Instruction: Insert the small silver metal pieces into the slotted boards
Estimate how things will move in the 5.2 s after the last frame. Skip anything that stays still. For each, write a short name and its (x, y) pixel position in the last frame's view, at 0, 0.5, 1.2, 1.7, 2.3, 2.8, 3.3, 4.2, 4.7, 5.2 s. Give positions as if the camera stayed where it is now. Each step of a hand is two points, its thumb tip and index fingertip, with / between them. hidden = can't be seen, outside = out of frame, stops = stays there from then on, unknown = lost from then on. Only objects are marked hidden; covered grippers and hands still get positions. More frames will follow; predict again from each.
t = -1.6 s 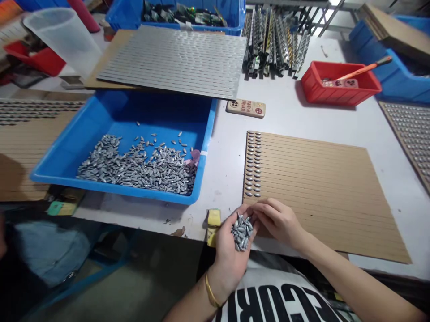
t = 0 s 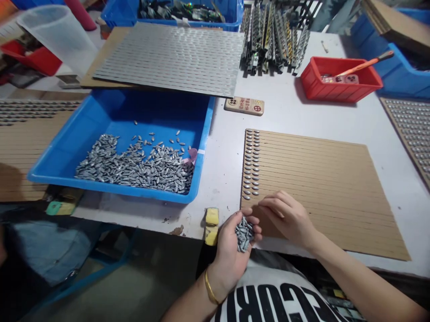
handful of small silver metal pieces: (244, 234) (243, 234) (243, 237) (243, 243) (241, 242) (240, 241) (244, 234) (242, 234) stops
left hand: (243, 213)/(249, 211) (238, 212)/(249, 210) (241, 216)/(243, 211) (240, 221)/(247, 218) (240, 222)/(247, 217) (238, 218)/(240, 209) (242, 215)/(246, 206) (239, 215)/(244, 208) (236, 216)/(242, 209) (235, 215)/(241, 207)
right hand: (265, 210)/(258, 208) (261, 203)/(253, 201) (252, 222)/(245, 222) (252, 206)/(247, 208) (250, 205)/(246, 206) (251, 221)/(241, 214) (260, 217)/(252, 211) (263, 219)/(257, 218) (260, 207)/(255, 207) (260, 208)/(254, 205)

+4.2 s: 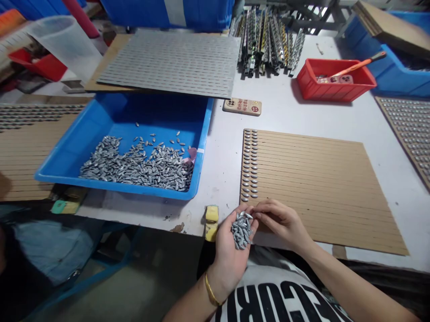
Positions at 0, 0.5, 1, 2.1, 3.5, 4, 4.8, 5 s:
handful of small silver metal pieces: (241, 230) (239, 231) (239, 230) (219, 230) (241, 245) (239, 244) (244, 245) (244, 247)
left hand: (238, 212)/(242, 205) (235, 213)/(241, 206) (234, 212)/(240, 204) (214, 212)/(220, 203) (238, 224)/(245, 222) (238, 224)/(243, 220) (242, 224)/(245, 221) (243, 226)/(247, 221)
right hand: (261, 215)/(255, 214) (259, 204)/(253, 204) (258, 205)/(253, 203) (252, 215)/(242, 210) (261, 212)/(258, 213) (259, 210)/(254, 212) (256, 229)/(246, 226) (257, 232)/(248, 223)

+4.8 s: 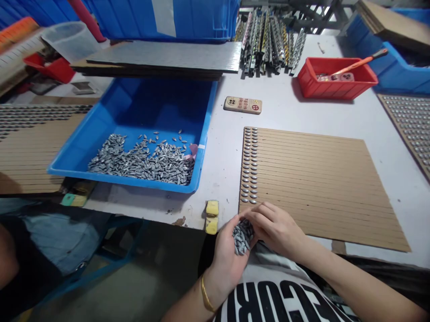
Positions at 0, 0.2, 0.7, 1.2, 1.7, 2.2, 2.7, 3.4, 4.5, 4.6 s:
handful of small silver metal pieces: (243, 236) (243, 238) (238, 244) (237, 245) (238, 239) (243, 240) (236, 239) (237, 239) (238, 245) (236, 248)
left hand: (241, 217)/(244, 214) (242, 218)/(246, 214) (237, 223)/(244, 227) (237, 224)/(243, 226) (234, 219)/(242, 216) (241, 219)/(245, 217) (234, 218)/(241, 218) (236, 221)/(242, 215) (237, 225)/(243, 219) (235, 227)/(242, 220)
right hand: (254, 221)/(244, 219) (256, 225)/(247, 216) (258, 212)/(253, 215) (253, 211)/(242, 207) (253, 213)/(242, 206) (257, 224)/(244, 221) (259, 212)/(256, 213) (259, 209)/(255, 214) (260, 227)/(253, 228) (260, 222)/(254, 223)

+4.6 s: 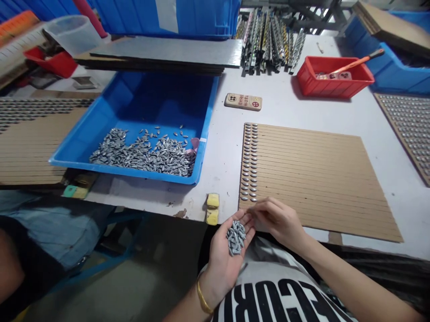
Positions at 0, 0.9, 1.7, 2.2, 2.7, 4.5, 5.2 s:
handful of small silver metal pieces: (236, 238) (237, 236) (240, 235) (238, 237) (237, 238) (230, 234) (231, 250)
left hand: (235, 218)/(242, 212) (236, 217)/(240, 208) (240, 216)/(245, 211) (236, 219)/(242, 213) (236, 219)/(241, 213) (230, 217)/(236, 218) (232, 230)/(235, 227)
right hand: (259, 212)/(254, 214) (249, 223)/(239, 215) (268, 218)/(265, 217) (257, 207)/(251, 208) (258, 209)/(252, 208) (269, 216)/(264, 214) (251, 214)/(243, 214)

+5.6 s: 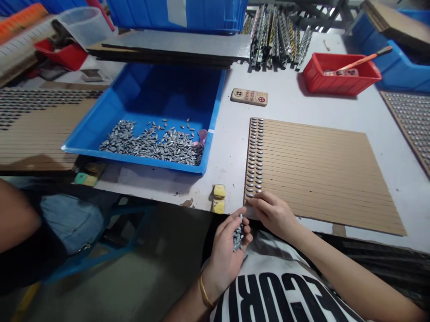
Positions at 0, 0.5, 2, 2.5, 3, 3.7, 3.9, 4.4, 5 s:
handful of small silver metal pieces: (238, 235) (245, 231) (272, 158) (270, 122) (253, 117) (260, 121) (263, 122) (273, 124) (277, 123)
small oval silver metal piece: hidden (257, 216) (276, 153) (281, 119) (262, 119) stops
left hand: (241, 218)/(243, 211) (257, 218)/(252, 221) (279, 141)/(272, 150) (275, 109)/(275, 112) (257, 106)/(256, 107) (263, 110)/(265, 110) (265, 112)/(267, 110) (278, 112)/(278, 114) (282, 113)/(283, 112)
right hand: (257, 205)/(248, 203) (261, 221)/(259, 224) (290, 149)/(279, 146) (288, 113)/(281, 116) (270, 118)/(262, 120) (273, 109)/(266, 107) (269, 115)/(261, 114) (282, 114)/(273, 113) (283, 119)/(278, 120)

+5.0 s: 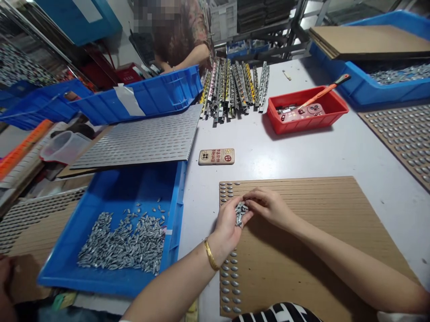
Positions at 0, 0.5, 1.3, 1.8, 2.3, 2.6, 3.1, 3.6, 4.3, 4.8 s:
small oval silver metal piece: (245, 200) (244, 183) stops
small oval silver metal piece: hidden hidden hidden (241, 191) (250, 182) stops
small oval silver metal piece: hidden hidden hidden hidden hidden hidden (244, 195) (248, 195) (258, 180) (258, 180)
left hand: (244, 199)/(246, 196) (236, 197)/(240, 195) (239, 193)/(238, 194) (241, 189)/(242, 195) (242, 196)/(245, 195) (246, 194)/(248, 196) (247, 194)/(244, 196) (250, 195)/(248, 199) (252, 197)/(251, 200) (249, 196)/(247, 196)
right hand: (248, 201)/(244, 200) (249, 185)/(244, 186) (247, 183)/(243, 185) (244, 194)/(240, 192) (255, 183)/(251, 185) (255, 183)/(251, 186) (249, 198)/(247, 198) (251, 201)/(248, 199) (263, 183)/(257, 184) (264, 183)/(257, 184)

